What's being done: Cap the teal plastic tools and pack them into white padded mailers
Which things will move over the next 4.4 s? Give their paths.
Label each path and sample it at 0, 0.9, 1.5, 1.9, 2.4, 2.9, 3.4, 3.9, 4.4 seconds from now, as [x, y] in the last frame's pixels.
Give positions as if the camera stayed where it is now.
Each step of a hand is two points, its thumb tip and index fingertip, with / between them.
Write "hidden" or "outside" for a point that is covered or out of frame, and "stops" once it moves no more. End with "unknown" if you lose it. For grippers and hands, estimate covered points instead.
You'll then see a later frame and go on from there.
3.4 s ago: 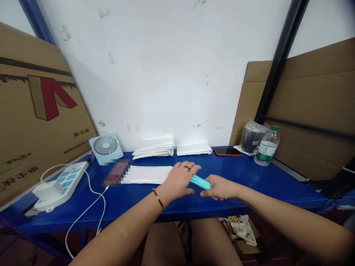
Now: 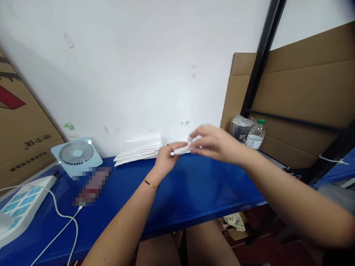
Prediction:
white padded mailer: [181, 149] [184, 184] [154, 144] [142, 142] stops
white padded mailer: [181, 149] [181, 149] [181, 149] [181, 149] [180, 144] [172, 164] [165, 170] [172, 155] [137, 147]
bunch of teal plastic tools: hidden hidden hidden hidden hidden hidden hidden [192, 181] [196, 174]
left hand: [181, 153]/[186, 148] [188, 207]/[191, 204] [142, 161]/[142, 159] [129, 145]/[124, 145] [131, 149]/[123, 146] [165, 156]/[177, 158] [159, 153]/[159, 152] [177, 145]/[162, 139] [151, 145]/[134, 137]
right hand: [194, 153]/[190, 152] [194, 206]/[196, 210] [163, 125]/[165, 127] [155, 139]/[156, 138] [196, 141]/[200, 141] [196, 170]/[190, 168] [207, 176]/[198, 172] [190, 168]/[188, 171] [203, 158]/[206, 166]

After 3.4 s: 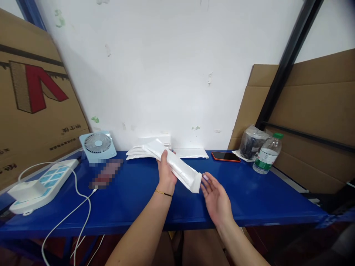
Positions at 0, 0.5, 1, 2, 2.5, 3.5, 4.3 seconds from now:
white padded mailer: [173, 164] [177, 150] [151, 141] [146, 195] stops
bunch of teal plastic tools: hidden [196, 183] [201, 177] stops
teal plastic tool: hidden hidden hidden hidden [194, 171] [198, 156] [189, 160]
clear plastic cap: hidden hidden hidden hidden hidden [184, 159] [207, 159]
left hand: [168, 152]/[168, 151] [186, 146]/[173, 139] [162, 142]/[148, 134] [182, 181]/[183, 178] [185, 169]/[184, 171] [185, 160]/[183, 162] [183, 163]/[184, 162]
right hand: [212, 181]/[203, 175] [196, 171]/[194, 174] [210, 163]/[212, 172] [201, 168]/[200, 168] [198, 174]/[197, 173] [200, 155]/[200, 157] [207, 156]/[208, 159]

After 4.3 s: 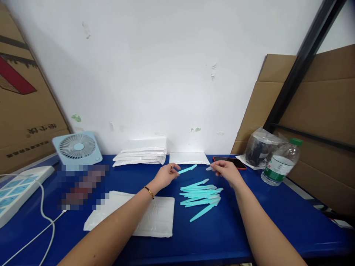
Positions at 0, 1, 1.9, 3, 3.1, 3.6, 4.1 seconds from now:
teal plastic tool: [186, 170] [187, 178] stops
clear plastic cap: [209, 168] [202, 178] hidden hidden hidden hidden hidden
left hand: [180, 174]/[181, 172] [179, 180]/[178, 182] [182, 182]/[182, 184] [176, 179]/[174, 181] [174, 179]/[173, 179] [186, 186]/[184, 187] [181, 186]/[178, 185]
right hand: [209, 166]/[209, 168] [204, 178]/[205, 178] [203, 180]/[204, 182] [207, 181]/[210, 180] [210, 181]/[212, 180] [204, 186]/[206, 186] [211, 189]/[212, 187]

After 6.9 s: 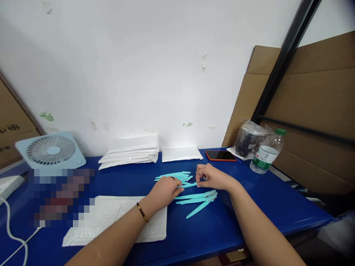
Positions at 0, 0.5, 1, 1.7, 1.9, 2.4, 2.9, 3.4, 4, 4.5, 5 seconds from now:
bunch of teal plastic tools: [197, 199] [197, 199] [197, 199] [197, 199] [197, 199] [197, 199] [197, 199] [197, 199] [176, 181] [184, 193] [182, 192]
teal plastic tool: hidden [200, 208] [200, 208] [200, 208] [200, 208] [193, 195] [187, 188] [186, 191] hidden hidden hidden
teal plastic tool: hidden hidden [196, 204] [196, 204] [196, 204] [192, 199] [188, 196] [188, 197] [190, 202] stops
left hand: [185, 188]/[179, 192] [182, 193]/[180, 190] [173, 181]/[170, 179] [178, 187]/[174, 193] [172, 186]/[169, 185] [186, 196]/[184, 196] [182, 188]/[180, 193] [182, 197]/[179, 194] [189, 204]/[185, 179] [193, 207]/[188, 181] [169, 172]/[168, 173]
right hand: [199, 187]/[200, 185] [208, 196]/[207, 191] [211, 186]/[210, 181] [203, 183]/[205, 183] [207, 181]/[207, 177] [205, 197]/[202, 195] [199, 187]/[199, 187] [202, 201]/[200, 194] [213, 168]/[208, 168] [212, 167]/[208, 168] [199, 172]/[199, 171]

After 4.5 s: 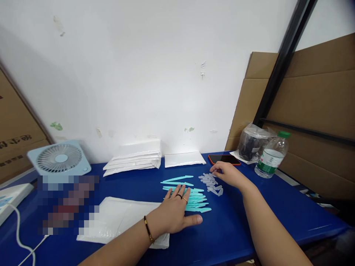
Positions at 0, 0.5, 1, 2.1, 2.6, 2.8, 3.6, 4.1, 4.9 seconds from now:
teal plastic tool: [177, 179] [179, 177] [178, 170] [180, 170] [179, 175] stops
clear plastic cap: hidden [199, 177] [196, 164] [188, 168] [188, 175] stops
clear plastic cap: hidden hidden hidden hidden hidden [204, 182] [196, 178] [193, 180] [190, 179]
left hand: [197, 215]/[191, 187] [172, 178]/[171, 179] [171, 171]/[173, 174] [175, 172]/[177, 176] [177, 178]/[177, 174] [179, 184]/[177, 183] [179, 181]/[177, 183] [179, 181]/[177, 184] [184, 188]/[181, 190]
right hand: [215, 173]/[211, 173] [203, 177]/[202, 177] [198, 165]/[196, 164] [191, 165]/[192, 169] [207, 174]/[206, 175] [206, 181]/[205, 181] [201, 178]/[198, 179] [197, 181]/[197, 182] [208, 184]/[208, 183]

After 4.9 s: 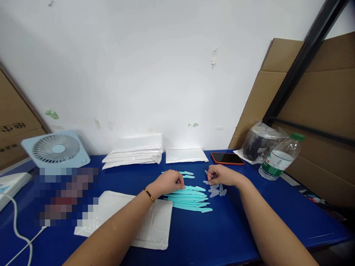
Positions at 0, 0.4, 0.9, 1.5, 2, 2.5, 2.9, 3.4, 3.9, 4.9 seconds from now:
teal plastic tool: [187, 187] [188, 180] [190, 179] [187, 177] [185, 176] hidden hidden hidden hidden hidden
teal plastic tool: hidden hidden hidden hidden [187, 186] [186, 176] [186, 177] [185, 177] [185, 177] hidden
teal plastic tool: hidden hidden hidden hidden hidden hidden hidden [190, 191] [185, 172] [187, 174]
clear plastic cap: [206, 182] [202, 179] [200, 180] [195, 177] [192, 177] hidden hidden hidden hidden hidden
clear plastic cap: hidden hidden hidden hidden [211, 177] [201, 175] [193, 177] hidden hidden hidden
clear plastic cap: hidden hidden hidden hidden hidden hidden hidden [204, 173] [204, 170] [194, 175]
left hand: [185, 187]/[182, 188] [182, 180]/[179, 182] [183, 179]/[180, 180] [182, 177]/[178, 178] [180, 186]/[179, 186] [181, 176]/[178, 178] [181, 177]/[178, 177] [187, 191]/[182, 191] [180, 172]/[179, 174] [180, 175]/[180, 174]
right hand: [210, 183]/[210, 182] [207, 181]/[208, 180] [203, 179]/[202, 179] [199, 178]/[199, 178] [216, 180]/[214, 179] [205, 176]/[204, 177] [198, 176]/[196, 177] [207, 174]/[208, 173] [205, 171]/[206, 171] [198, 174]/[196, 172]

